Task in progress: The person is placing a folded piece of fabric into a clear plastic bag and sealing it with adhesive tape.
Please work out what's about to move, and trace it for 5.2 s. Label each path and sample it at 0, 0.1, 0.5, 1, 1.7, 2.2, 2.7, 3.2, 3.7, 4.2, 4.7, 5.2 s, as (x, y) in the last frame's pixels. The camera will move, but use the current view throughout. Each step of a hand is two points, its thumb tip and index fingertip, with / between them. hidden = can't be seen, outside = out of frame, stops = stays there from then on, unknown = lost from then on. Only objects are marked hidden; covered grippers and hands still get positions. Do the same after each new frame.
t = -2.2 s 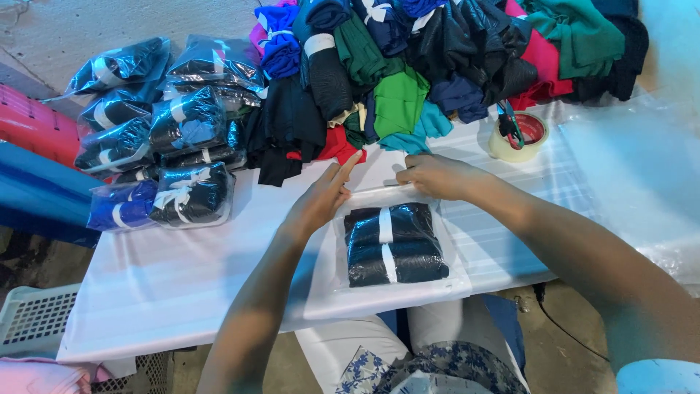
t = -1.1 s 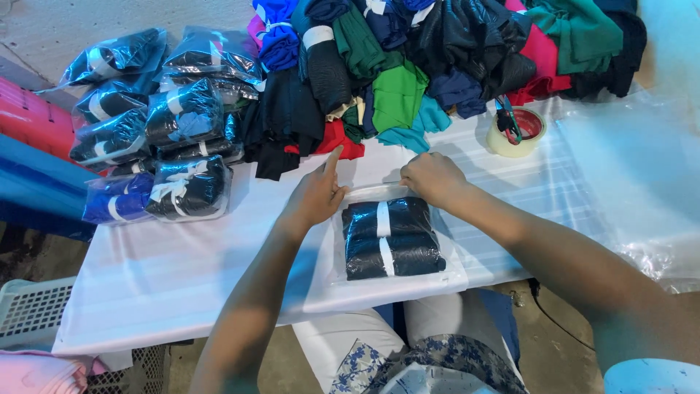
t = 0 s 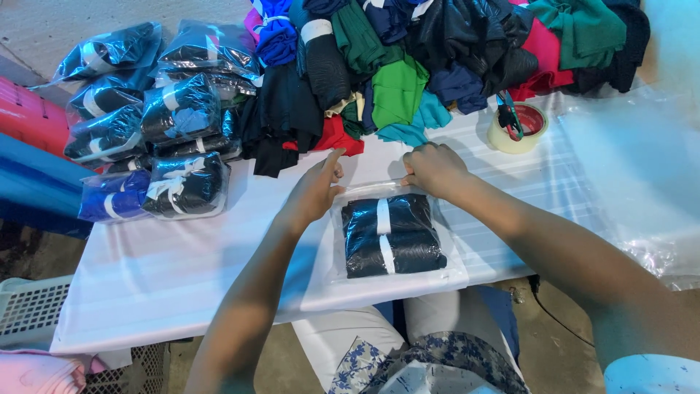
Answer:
left hand: (342, 191)/(344, 151) (341, 194)/(344, 154) (341, 194)/(345, 157) (340, 192)/(348, 156) (345, 195)/(352, 165) (338, 196)/(361, 175) (339, 193)/(349, 155) (344, 197)/(344, 156) (342, 198)/(347, 163) (343, 195)/(345, 159) (342, 196)/(347, 166) (334, 202)/(335, 161)
right hand: (409, 180)/(417, 178) (409, 181)/(417, 178) (406, 180)/(412, 178) (413, 180)/(414, 176) (431, 182)/(425, 185) (430, 176)/(424, 163) (398, 177)/(412, 172) (403, 184)/(411, 173) (429, 181)/(422, 177) (418, 173)/(416, 173) (419, 186)/(417, 183) (431, 183)/(414, 181)

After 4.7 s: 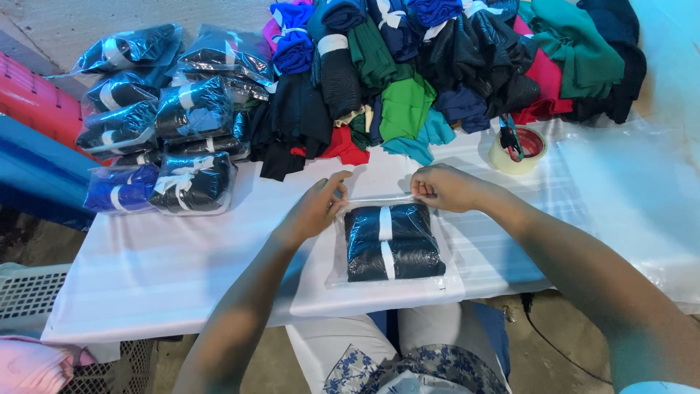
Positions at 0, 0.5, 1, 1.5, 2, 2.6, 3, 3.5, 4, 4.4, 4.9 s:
left hand: (345, 203)/(351, 175) (337, 209)/(340, 169) (341, 212)/(358, 183) (334, 214)/(341, 181) (338, 211)/(345, 177) (335, 204)/(324, 162) (332, 202)/(324, 166) (342, 211)/(347, 184) (338, 228)/(357, 211) (336, 221)/(344, 193) (365, 218)/(384, 188)
right hand: (420, 199)/(418, 196) (431, 197)/(414, 194) (420, 190)/(425, 201) (423, 200)/(419, 199) (425, 201)/(427, 207) (442, 193)/(414, 184) (430, 184)/(422, 185) (447, 190)/(447, 197) (446, 193)/(437, 187) (439, 196)/(442, 193) (443, 202)/(443, 199)

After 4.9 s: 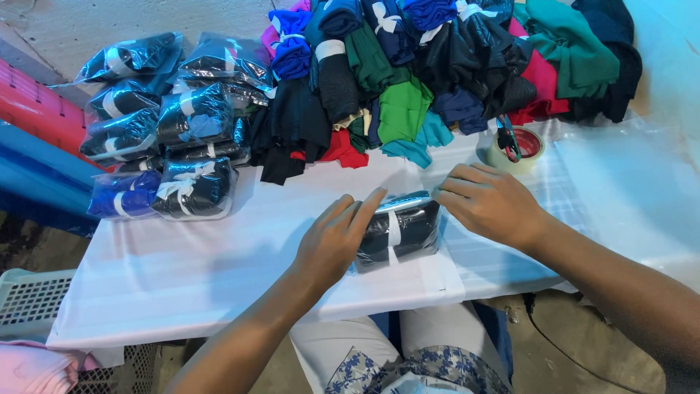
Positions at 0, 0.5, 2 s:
left hand: (365, 221)/(384, 192) (369, 235)/(398, 207) (408, 244)/(389, 162)
right hand: (443, 204)/(443, 201) (424, 208)/(421, 204) (399, 227)/(430, 181)

